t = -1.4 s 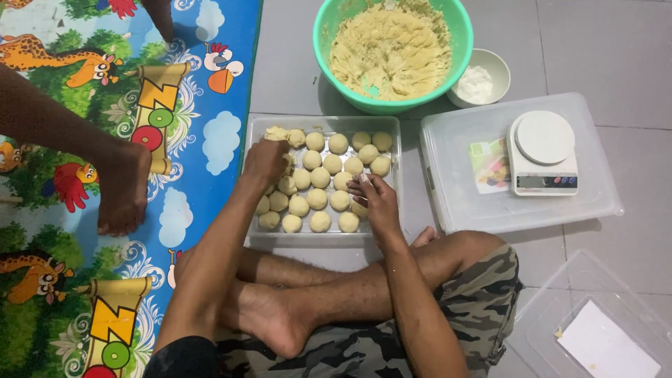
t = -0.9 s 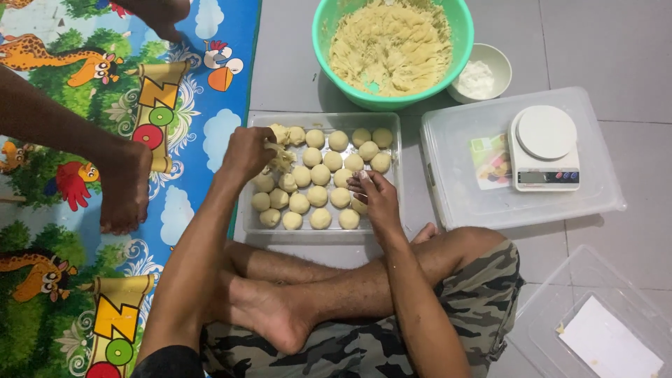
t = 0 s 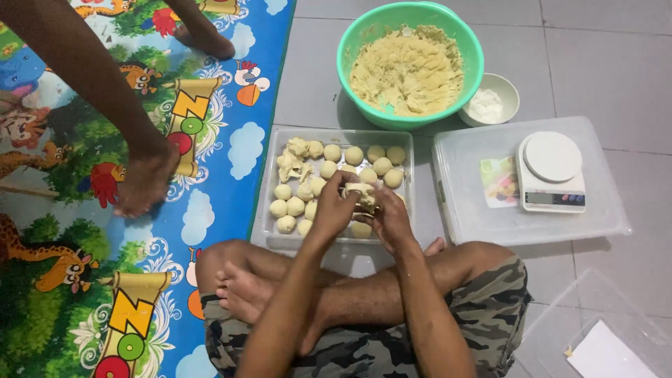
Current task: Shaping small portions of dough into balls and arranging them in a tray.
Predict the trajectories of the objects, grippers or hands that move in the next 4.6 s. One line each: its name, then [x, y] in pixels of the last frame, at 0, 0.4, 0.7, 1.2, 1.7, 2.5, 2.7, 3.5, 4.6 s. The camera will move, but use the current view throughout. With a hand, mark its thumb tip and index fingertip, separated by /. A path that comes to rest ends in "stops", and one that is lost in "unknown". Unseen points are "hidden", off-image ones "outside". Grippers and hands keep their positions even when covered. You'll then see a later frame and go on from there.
small portion of pale yellow dough: [360, 195] [351, 204] [359, 207] [345, 206] [305, 194] [348, 211] [350, 215] [352, 203] [297, 152]
left hand: [355, 197]/[357, 181] [333, 203]/[335, 190] [357, 196]/[358, 196] [353, 205]/[347, 195] [308, 189]/[300, 183] [351, 202]/[348, 187] [352, 200]/[351, 194] [356, 201]/[347, 196] [292, 159]/[292, 143]
right hand: [378, 185]/[368, 184] [350, 213]/[351, 196] [361, 208]/[360, 195] [362, 209]/[358, 201] [359, 232]/[358, 222] [372, 193]/[386, 182] [370, 192]/[377, 185] [369, 212]/[365, 182] [366, 201]/[369, 186]

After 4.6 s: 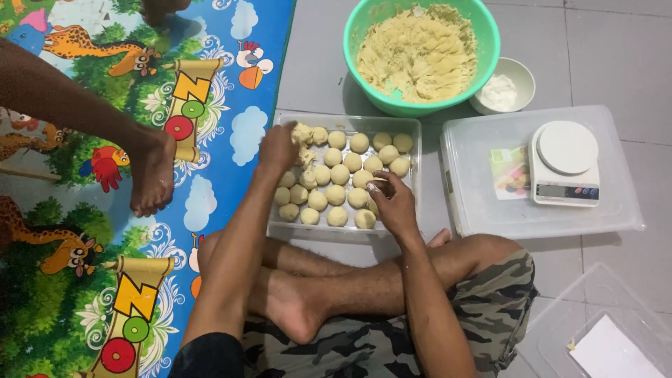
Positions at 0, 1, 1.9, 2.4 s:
small portion of pale yellow dough: [300, 134] [356, 197] [378, 197] hidden
left hand: [295, 143]/[295, 125] [321, 179]/[318, 158] [350, 183]/[374, 174] [370, 192]/[387, 189]
right hand: [370, 189]/[374, 173] [349, 194]/[345, 189] [385, 186]/[391, 185] [369, 189]/[386, 159]

